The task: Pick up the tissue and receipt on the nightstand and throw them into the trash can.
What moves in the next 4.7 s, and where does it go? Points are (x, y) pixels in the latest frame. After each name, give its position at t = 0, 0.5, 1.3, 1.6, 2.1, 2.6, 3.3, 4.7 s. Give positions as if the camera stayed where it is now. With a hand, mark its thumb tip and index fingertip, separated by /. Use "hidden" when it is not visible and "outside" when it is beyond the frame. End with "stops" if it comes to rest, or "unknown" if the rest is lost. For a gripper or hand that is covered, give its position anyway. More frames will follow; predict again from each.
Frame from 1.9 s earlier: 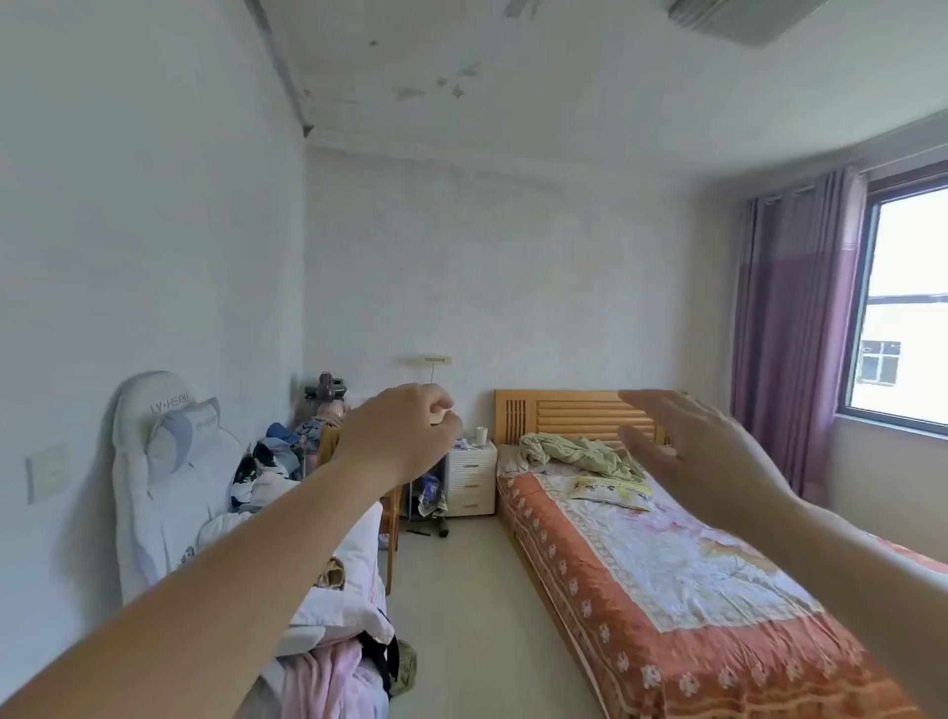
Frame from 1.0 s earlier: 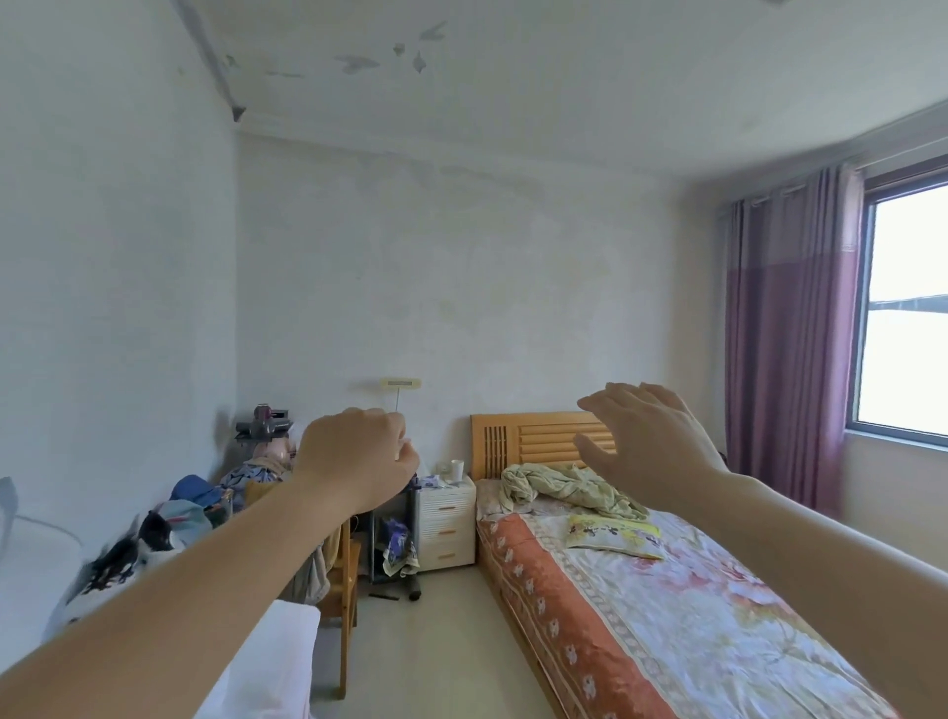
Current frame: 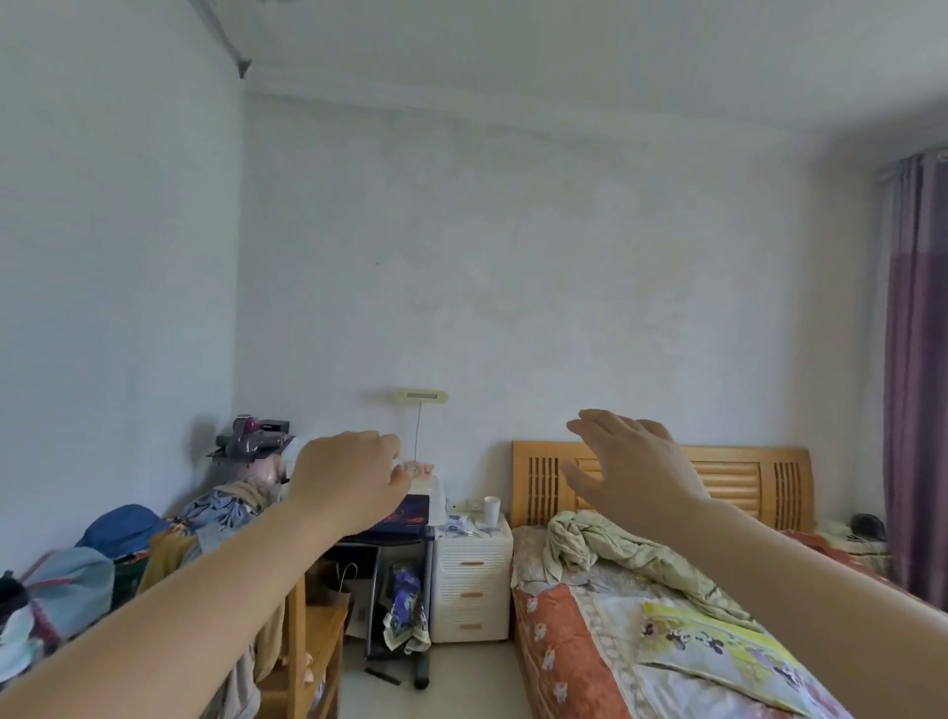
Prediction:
crumpled white tissue: hidden hidden hidden hidden hidden (467, 529) (467, 529) (459, 485)
printed paper receipt: hidden hidden (488, 524) (488, 524) (488, 524) (488, 524) (488, 524) (478, 480)
left hand: (402, 459)/(390, 463) (427, 417)/(418, 420) (456, 396)/(451, 398) (456, 395)/(452, 396) (455, 419)/(451, 422) (464, 460)/(461, 463) (467, 515)/(463, 519) (460, 487)/(460, 483)
right hand: (559, 458)/(563, 415) (509, 419)/(514, 400) (510, 398)/(511, 387) (495, 395)/(498, 386) (488, 424)/(491, 418) (489, 458)/(490, 456) (490, 516)/(492, 514) (485, 478)/(481, 477)

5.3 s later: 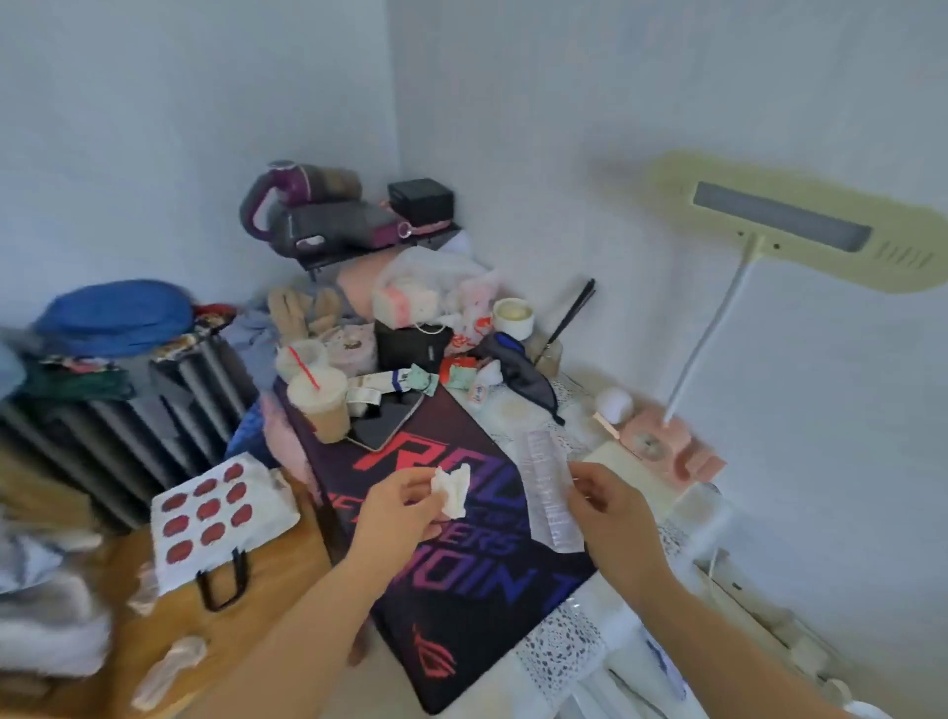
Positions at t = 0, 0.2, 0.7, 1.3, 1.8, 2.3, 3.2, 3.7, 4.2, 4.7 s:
crumpled white tissue: (452, 489) (285, 499) outside hidden hidden hidden hidden hidden outside outside
printed paper receipt: (550, 489) (375, 489) outside hidden hidden hidden hidden hidden outside outside
left hand: (442, 493)/(444, 477) (276, 509)/(272, 488) outside unknown
right hand: (563, 487)/(554, 473) (399, 488)/(383, 473) outside unknown

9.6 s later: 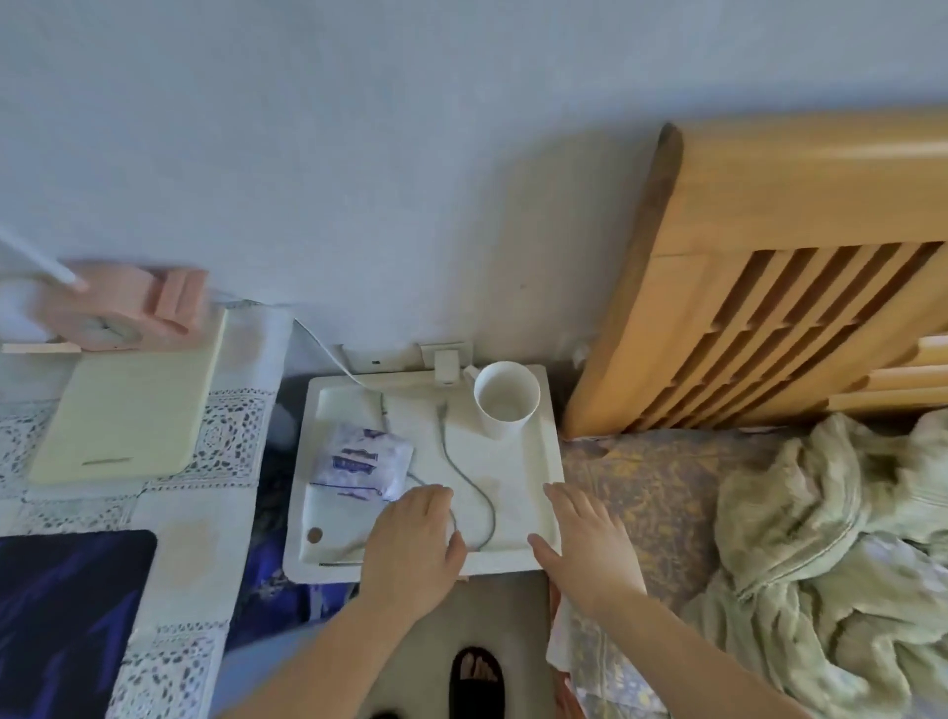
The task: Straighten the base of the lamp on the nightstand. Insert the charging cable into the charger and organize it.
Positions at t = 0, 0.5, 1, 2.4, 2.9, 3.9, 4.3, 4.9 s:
left hand: (456, 530)/(450, 498) (470, 508)/(453, 467) (462, 488)/(443, 436) outside (1, 524)/outside (388, 460)/(377, 414) (449, 434)/(431, 405) (419, 424)/(403, 410)
right hand: (531, 526)/(544, 474) (519, 527)/(520, 490) (504, 485)/(509, 446) (23, 411)/(15, 369) (29, 420)/(26, 375) (440, 461)/(458, 419) (502, 440)/(522, 399) (451, 447)/(461, 428)

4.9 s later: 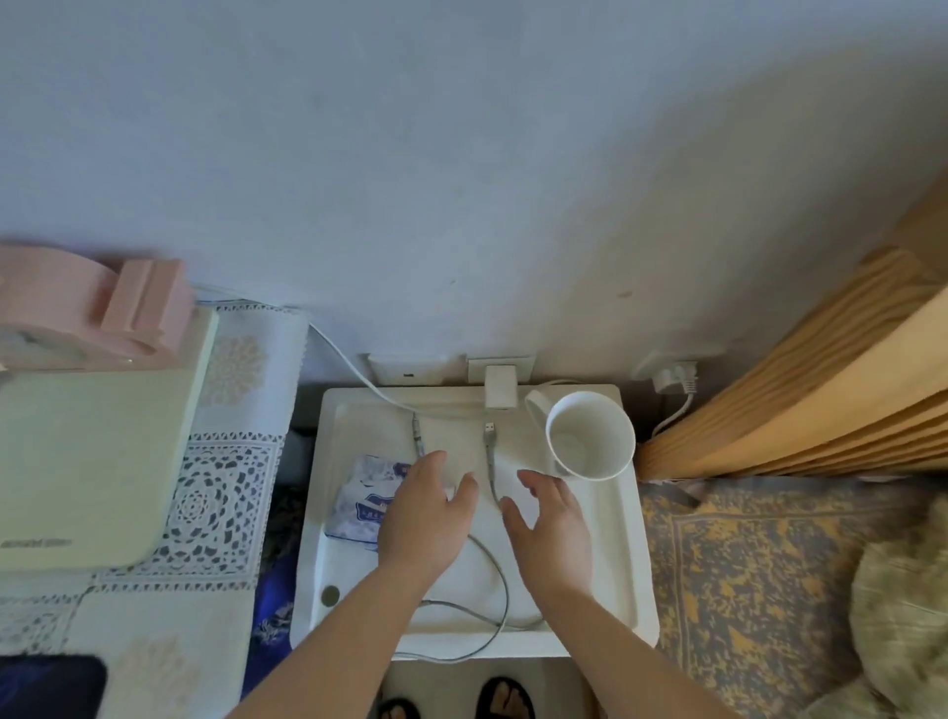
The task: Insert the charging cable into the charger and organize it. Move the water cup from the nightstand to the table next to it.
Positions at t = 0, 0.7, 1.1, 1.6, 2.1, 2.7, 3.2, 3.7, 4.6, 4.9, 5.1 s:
grey charging cable: (496, 620) (537, 556) (541, 551) (546, 554) (543, 548) (548, 561) stops
white mug: (587, 436) (587, 436) (587, 436) (587, 436) (587, 436) (587, 436) (593, 435) (531, 418) outside outside outside
left hand: (467, 468)/(442, 442) (457, 440)/(439, 413) (481, 385)/(493, 399) (491, 385)/(496, 393) (490, 383)/(492, 392) (465, 397)/(474, 401) (488, 454)/(501, 456) (458, 443)/(485, 435) outside outside outside
right hand: (507, 498)/(518, 470) (485, 449)/(490, 446) (497, 438)/(501, 434) (498, 435)/(502, 435) (498, 422)/(500, 420) (530, 497)/(546, 486) (552, 470)/(623, 412) (471, 533)/(556, 390) outside outside outside

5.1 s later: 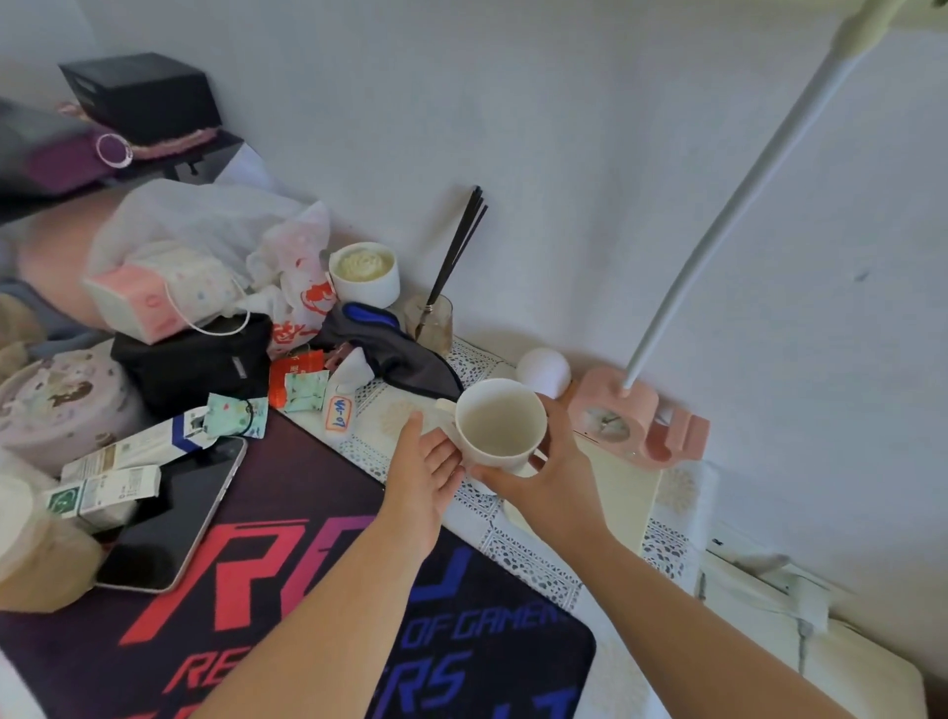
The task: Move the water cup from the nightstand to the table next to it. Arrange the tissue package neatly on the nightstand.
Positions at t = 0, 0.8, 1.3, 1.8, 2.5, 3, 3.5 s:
white mug: (498, 427) (464, 446) (464, 446) (464, 446) (464, 446) (464, 446) hidden
purple and white tissue pack: hidden hidden (682, 643) (675, 611) (649, 582) (659, 586) (646, 577)
left hand: (420, 412)/(452, 427) (601, 589)/(602, 567) (751, 690)/(687, 643) (740, 644)/(668, 589) (697, 606)/(651, 551) (707, 664)/(696, 596) (686, 640)/(684, 585)
right hand: (472, 468)/(519, 397) (694, 579)/(723, 536) (747, 693)/(772, 659) (693, 686)/(733, 634) (664, 652)/(696, 605) outside/(820, 709) outside

